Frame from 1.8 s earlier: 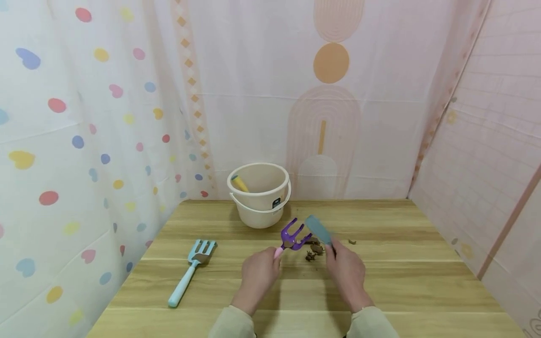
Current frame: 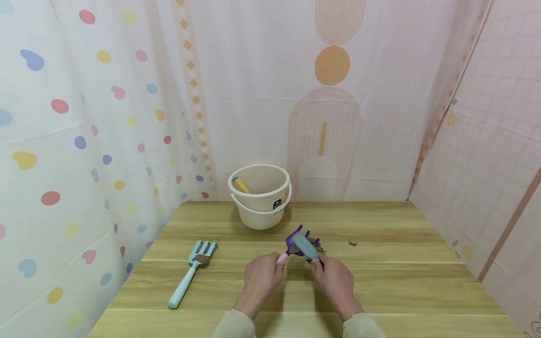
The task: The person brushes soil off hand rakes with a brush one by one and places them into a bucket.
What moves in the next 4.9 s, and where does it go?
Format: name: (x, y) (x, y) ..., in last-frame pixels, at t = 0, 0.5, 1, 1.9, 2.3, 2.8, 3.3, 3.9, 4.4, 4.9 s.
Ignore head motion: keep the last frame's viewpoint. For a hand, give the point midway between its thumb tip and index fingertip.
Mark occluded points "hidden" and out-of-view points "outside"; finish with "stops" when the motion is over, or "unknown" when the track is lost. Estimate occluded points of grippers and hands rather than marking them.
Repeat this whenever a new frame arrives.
purple hand rake with pink handle: (291, 245) (292, 247) (298, 256) (288, 245) (289, 247) (289, 247) (288, 251) (290, 248) stops

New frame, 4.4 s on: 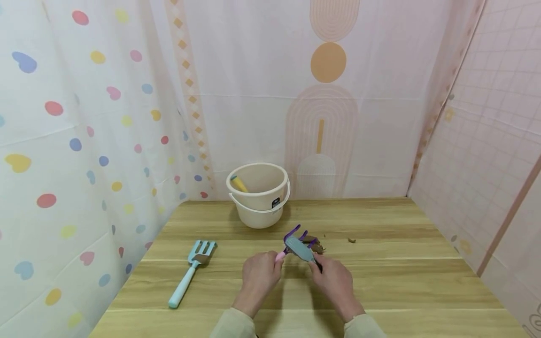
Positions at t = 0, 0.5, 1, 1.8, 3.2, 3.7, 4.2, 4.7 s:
grey-blue scrub brush: (302, 251) (306, 249) (301, 253) (308, 250) (308, 252) (314, 250) (300, 250) (305, 247)
right hand: (298, 257) (304, 255) (297, 257) (305, 256) (304, 258) (310, 255) (296, 257) (302, 254)

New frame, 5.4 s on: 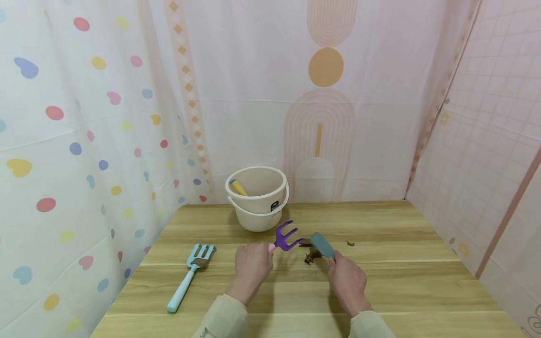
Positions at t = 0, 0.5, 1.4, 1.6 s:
purple hand rake with pink handle: (281, 240) (277, 227) (261, 198) (258, 190)
grey-blue scrub brush: (325, 247) (329, 246) (335, 244) (336, 243)
left hand: (257, 252) (250, 237) (235, 205) (233, 200)

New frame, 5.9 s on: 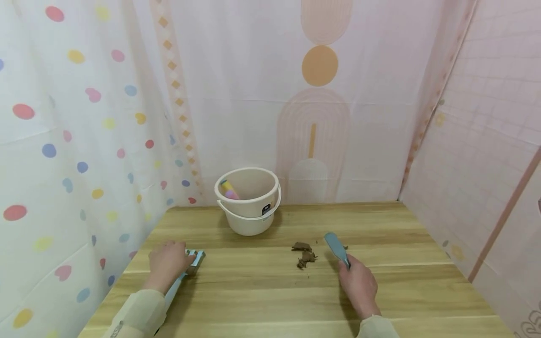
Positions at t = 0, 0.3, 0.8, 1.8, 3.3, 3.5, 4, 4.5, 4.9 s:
light blue hand rake: (183, 275) (183, 275) (181, 276) (188, 265) (262, 267) (266, 264) (273, 269) (274, 271) (277, 270)
grey-blue scrub brush: (337, 249) (338, 248) (337, 248) (337, 248) (332, 249) (324, 248) (307, 252) (288, 260) (288, 259)
left hand: (179, 253) (173, 270) (166, 286) (172, 275) (245, 280) (248, 276) (253, 280) (255, 280) (257, 279)
right hand: (328, 263) (328, 262) (328, 264) (330, 265) (322, 265) (315, 258) (301, 259) (284, 265) (283, 262)

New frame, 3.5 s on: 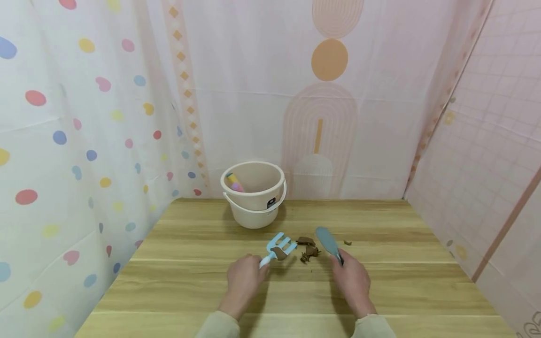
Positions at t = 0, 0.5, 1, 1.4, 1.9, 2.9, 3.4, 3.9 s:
light blue hand rake: (270, 256) (277, 261) stops
grey-blue scrub brush: (329, 243) (312, 246) (292, 253) (292, 252) (292, 248) (291, 250) (290, 245) (298, 234)
right hand: (319, 252) (306, 253) (288, 258) (287, 255) (287, 251) (287, 254) (285, 249) (291, 240)

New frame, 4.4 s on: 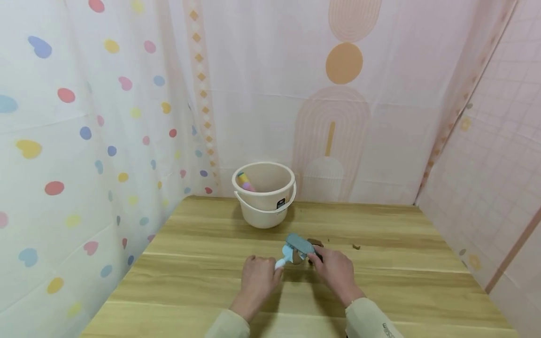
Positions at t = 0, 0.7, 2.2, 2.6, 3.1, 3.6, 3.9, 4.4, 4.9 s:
grey-blue scrub brush: (302, 245) (309, 241) (312, 241) (310, 246) (318, 245) (308, 248) (312, 244) (306, 245) (303, 242)
left hand: (264, 270) (266, 270) (265, 270) (265, 269) (265, 268) (263, 264) (262, 263) (261, 260) (262, 257)
right hand: (297, 250) (305, 247) (307, 248) (307, 252) (312, 249) (301, 253) (307, 249) (302, 250) (299, 248)

